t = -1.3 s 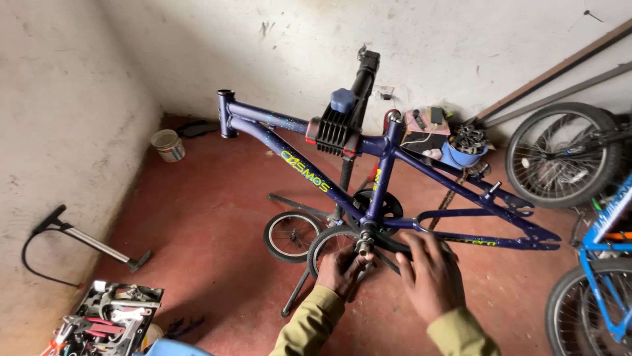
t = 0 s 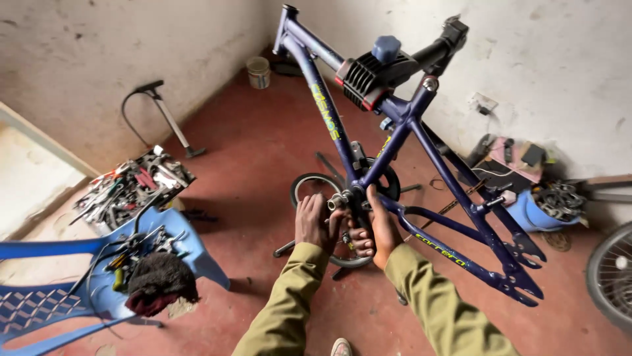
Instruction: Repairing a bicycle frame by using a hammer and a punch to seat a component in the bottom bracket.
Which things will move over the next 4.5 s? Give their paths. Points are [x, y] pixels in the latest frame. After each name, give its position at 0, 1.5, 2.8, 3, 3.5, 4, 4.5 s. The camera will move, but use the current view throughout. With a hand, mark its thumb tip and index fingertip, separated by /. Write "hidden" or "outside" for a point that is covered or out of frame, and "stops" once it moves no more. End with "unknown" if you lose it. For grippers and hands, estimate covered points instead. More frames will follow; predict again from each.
flat steel wrench: [328, 222] [338, 216] [373, 223] [379, 227] [354, 191] [333, 199] [316, 177]
black crank arm: [360, 216] [350, 206] [364, 213] [353, 211] [348, 219] stops
silver crank puller: [338, 202] [338, 202] [348, 204] [357, 199] [349, 196] [342, 201] [348, 200]
left hand: [343, 214]/[326, 210] [346, 213]/[339, 225] [377, 227]/[358, 213] [370, 224]/[375, 206] [357, 183]/[353, 179] [330, 219]/[342, 185] [343, 213]/[350, 196]
right hand: [364, 185]/[348, 224] [351, 179]/[348, 198] [357, 198]/[336, 220] [348, 219]/[338, 224] [345, 217]/[341, 231] stops

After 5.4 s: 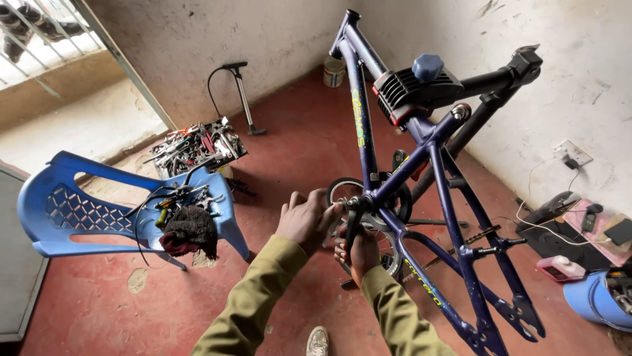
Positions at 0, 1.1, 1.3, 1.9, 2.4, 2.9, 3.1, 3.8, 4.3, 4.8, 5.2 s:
flat steel wrench: [331, 210] [343, 227] [342, 227] [335, 195] [370, 194] [338, 215] [341, 202] [337, 203] [373, 211] [344, 228] [344, 204]
black crank arm: [353, 225] [356, 224] [361, 219] [354, 219] [361, 218] [356, 226] [354, 224] [356, 223] [367, 203] [355, 225] [353, 226]
left hand: [338, 208]/[328, 193] [346, 257]/[341, 232] [356, 253]/[332, 213] [358, 235]/[351, 192] [370, 242]/[330, 189] [346, 229]/[329, 202] [354, 232]/[347, 195] [350, 211]/[344, 201] [365, 205]/[368, 208] [343, 198]/[332, 215] [349, 219]/[332, 193]
right hand: [350, 223]/[340, 233] [342, 246]/[343, 229] [356, 229]/[343, 232] [352, 240]/[338, 230] [345, 237]/[343, 233] [349, 225]/[350, 240] [351, 235]/[353, 240] [354, 234]/[351, 242] [358, 248]/[352, 247] [362, 222]/[348, 238] [353, 226]/[345, 240]

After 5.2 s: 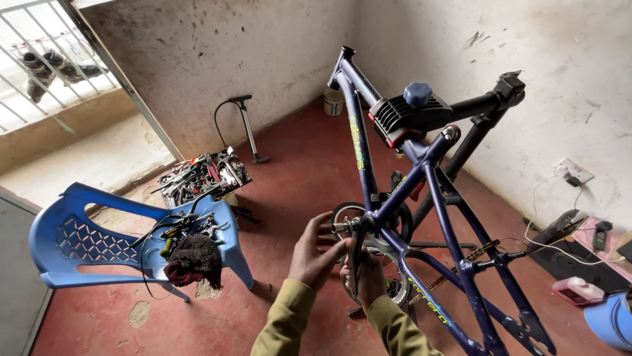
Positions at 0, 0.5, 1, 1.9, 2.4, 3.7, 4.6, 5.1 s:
flat steel wrench: [346, 224] [339, 233] [338, 233] [339, 230] [344, 247] [349, 230] [341, 247] [339, 235]
black crank arm: [357, 248] [358, 247] [359, 246] [359, 247] [362, 240] [362, 232] [363, 240] [365, 238]
left hand: [351, 239]/[334, 215] [343, 243]/[348, 220] [345, 238]/[355, 216] [358, 239]/[355, 216] [342, 257]/[343, 242] [356, 237]/[349, 235] [314, 229]/[329, 247] [311, 209]/[319, 228]
right hand: [356, 248]/[349, 262] [362, 246]/[349, 264] [360, 251]/[350, 265] [356, 254]/[353, 265] [352, 247]/[340, 243] [337, 235]/[336, 247] [347, 235]/[354, 258] [345, 236]/[350, 259]

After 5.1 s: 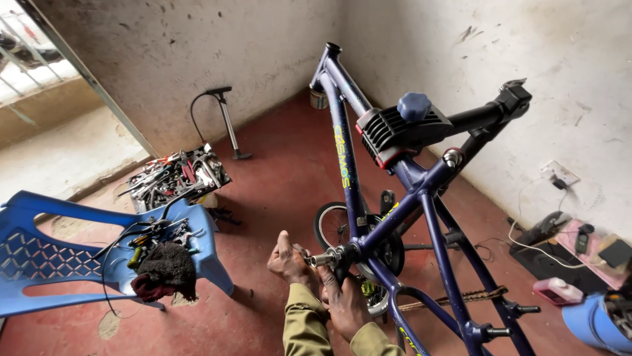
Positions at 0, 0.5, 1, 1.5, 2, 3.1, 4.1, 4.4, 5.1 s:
flat steel wrench: [314, 263] [313, 268] [316, 275] [316, 273] [321, 275] [316, 253] [345, 232] [350, 228] [349, 287]
black crank arm: [343, 269] [341, 271] [341, 281] [338, 274] [345, 288] [342, 287] [341, 283] [339, 284] [354, 305]
silver crank puller: [322, 259] [322, 256] [320, 263] [319, 261] [319, 259] [320, 259] [337, 263] [336, 265] [320, 280]
left hand: [283, 233]/[292, 256] [297, 241]/[306, 273] [328, 277]/[326, 267] [324, 274]/[320, 266] [333, 278]/[328, 267] [314, 252]/[320, 244] [345, 251]/[364, 216] [349, 249]/[368, 226] [371, 300]/[365, 328]
right hand: [320, 267]/[325, 293] [321, 274]/[330, 294] [331, 297]/[335, 302] [336, 305]/[337, 301] [341, 304]/[338, 303] [333, 309]/[335, 300] [334, 309]/[340, 320] [334, 309]/[337, 318] [345, 326]/[334, 319]

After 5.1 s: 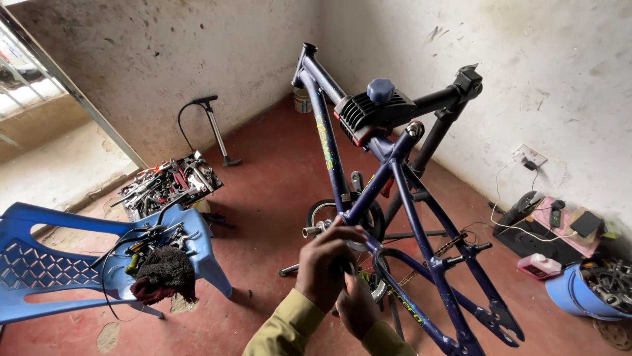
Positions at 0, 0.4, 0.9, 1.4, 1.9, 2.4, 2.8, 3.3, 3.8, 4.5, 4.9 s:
flat steel wrench: [339, 235] [334, 240] [335, 230] [327, 229] [324, 241] [326, 243] [326, 240] [325, 242] [323, 243] [323, 238] [332, 255]
black crank arm: [347, 265] [341, 265] [339, 260] [337, 256] [335, 251] [334, 242] [337, 238] [333, 236] [337, 241] [335, 233] [336, 243]
left hand: [357, 244]/[354, 267] [340, 255]/[351, 265] [362, 243]/[369, 257] [363, 256]/[351, 241] [331, 241]/[323, 233] [316, 231]/[306, 255] [325, 226]/[324, 244] [325, 226]/[323, 233] [333, 244]/[331, 240] [332, 231]/[328, 241] [328, 238]/[335, 247]
right hand: [339, 283]/[329, 280] [333, 277]/[334, 288] [347, 345]/[341, 334] unknown

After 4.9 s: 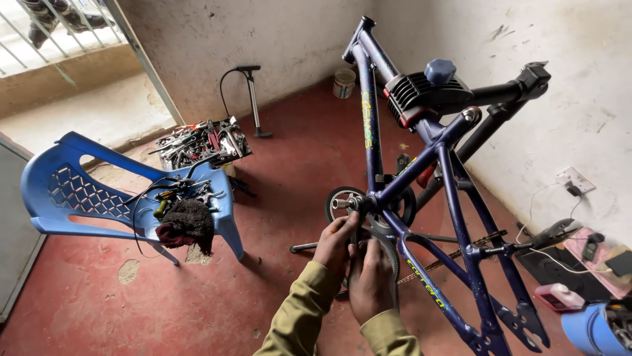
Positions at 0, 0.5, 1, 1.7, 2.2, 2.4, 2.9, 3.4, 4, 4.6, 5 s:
flat steel wrench: [355, 230] [352, 225] [357, 218] [356, 218] [358, 217] [358, 216] [357, 214] [358, 222] [367, 213] [368, 216] [379, 211]
black crank arm: [361, 220] [350, 236] [349, 231] [349, 230] [355, 234] [356, 235] [355, 232] [359, 228] [360, 230] [354, 232] [365, 234]
left hand: [354, 213]/[360, 223] [341, 212]/[360, 219] [344, 211]/[350, 226] [344, 214]/[351, 227] [353, 227]/[360, 227] [355, 228]/[361, 232] [354, 229]/[360, 229] [358, 232]/[364, 232] [360, 229]/[365, 232] [345, 208]/[357, 228] [341, 213]/[386, 199]
right hand: [354, 247]/[358, 254] [356, 247]/[360, 247] [364, 234]/[358, 235] [363, 232]/[358, 237] [368, 228]/[362, 240] [367, 230]/[362, 240] [371, 219]/[369, 223] [367, 236]/[367, 239] [382, 212]/[380, 214] [372, 242]/[387, 216] [399, 211]/[390, 204]

